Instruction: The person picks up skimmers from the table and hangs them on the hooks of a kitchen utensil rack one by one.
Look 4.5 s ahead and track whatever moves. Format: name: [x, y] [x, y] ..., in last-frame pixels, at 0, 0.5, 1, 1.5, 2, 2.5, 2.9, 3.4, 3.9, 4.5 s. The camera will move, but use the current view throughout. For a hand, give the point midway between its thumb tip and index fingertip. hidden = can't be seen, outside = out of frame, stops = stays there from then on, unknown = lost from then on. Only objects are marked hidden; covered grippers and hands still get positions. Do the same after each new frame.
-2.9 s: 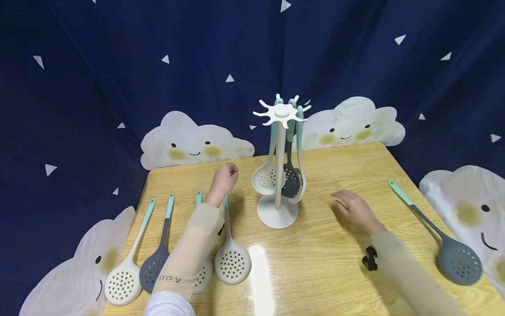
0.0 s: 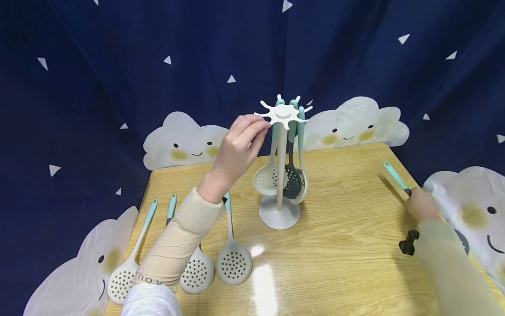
dark gray skimmer with teal handle: [409, 192] [389, 171] [362, 180] [342, 178] [328, 181] [323, 185] [315, 186] [304, 187] [301, 187] [300, 185]
right hand: [414, 199] [385, 166] [357, 156] [338, 159] [324, 166] [318, 169] [310, 169] [301, 169] [299, 169] [303, 156]

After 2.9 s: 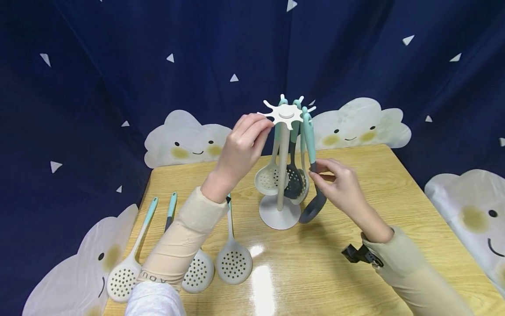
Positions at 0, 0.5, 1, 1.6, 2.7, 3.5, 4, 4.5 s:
dark gray skimmer with teal handle: [318, 187] [306, 188] [303, 187] stops
left hand: [273, 125] [273, 125] [273, 125] [273, 125] [273, 125] [242, 142] [228, 175] [231, 191]
right hand: [313, 169] [303, 170] [301, 170] [306, 157] [313, 109] unknown

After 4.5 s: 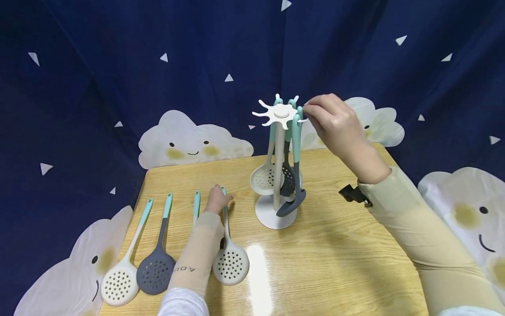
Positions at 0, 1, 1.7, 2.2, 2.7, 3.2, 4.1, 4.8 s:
white skimmer with teal handle: [227, 238] [228, 238] [225, 206] [231, 174] [239, 169] [242, 168] [246, 168] [251, 165]
left hand: [227, 191] [229, 204] [233, 163] [240, 130] [250, 122] [254, 124] [259, 127] [261, 130]

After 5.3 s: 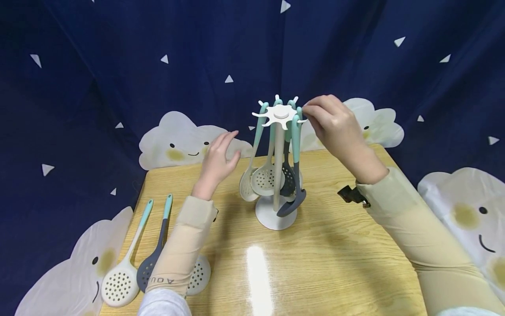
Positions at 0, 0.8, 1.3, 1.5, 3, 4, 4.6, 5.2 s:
white skimmer with teal handle: [200, 267] [200, 267] [200, 264] [201, 266] [207, 212] [223, 186] [230, 185] [239, 186]
left hand: [240, 141] [205, 188] [201, 209] [200, 208] [225, 154] [239, 133] [247, 134] [254, 137]

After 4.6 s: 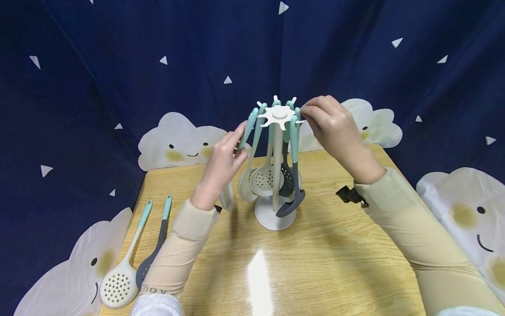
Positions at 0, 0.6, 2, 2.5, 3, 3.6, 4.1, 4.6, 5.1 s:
white skimmer with teal handle: [229, 185] [237, 187] [245, 173] stops
dark gray skimmer with teal handle: [159, 245] [159, 245] [159, 245] [159, 245] [159, 245] [159, 245] [141, 269] [141, 269] [145, 261]
left hand: [246, 134] [253, 138] [241, 143] [212, 155] [187, 178] [174, 206] [171, 214] [170, 216] [178, 207]

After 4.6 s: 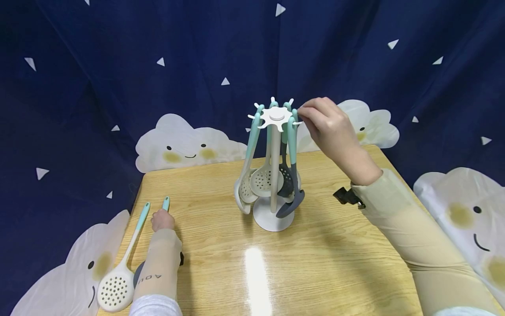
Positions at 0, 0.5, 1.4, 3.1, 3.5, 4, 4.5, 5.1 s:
dark gray skimmer with teal handle: [138, 272] [142, 263] [191, 177] [227, 211] [230, 210] [236, 209] [242, 208] [246, 205]
left hand: [168, 218] [176, 209] [194, 172] [241, 162] [246, 159] [250, 159] [254, 159] [256, 159]

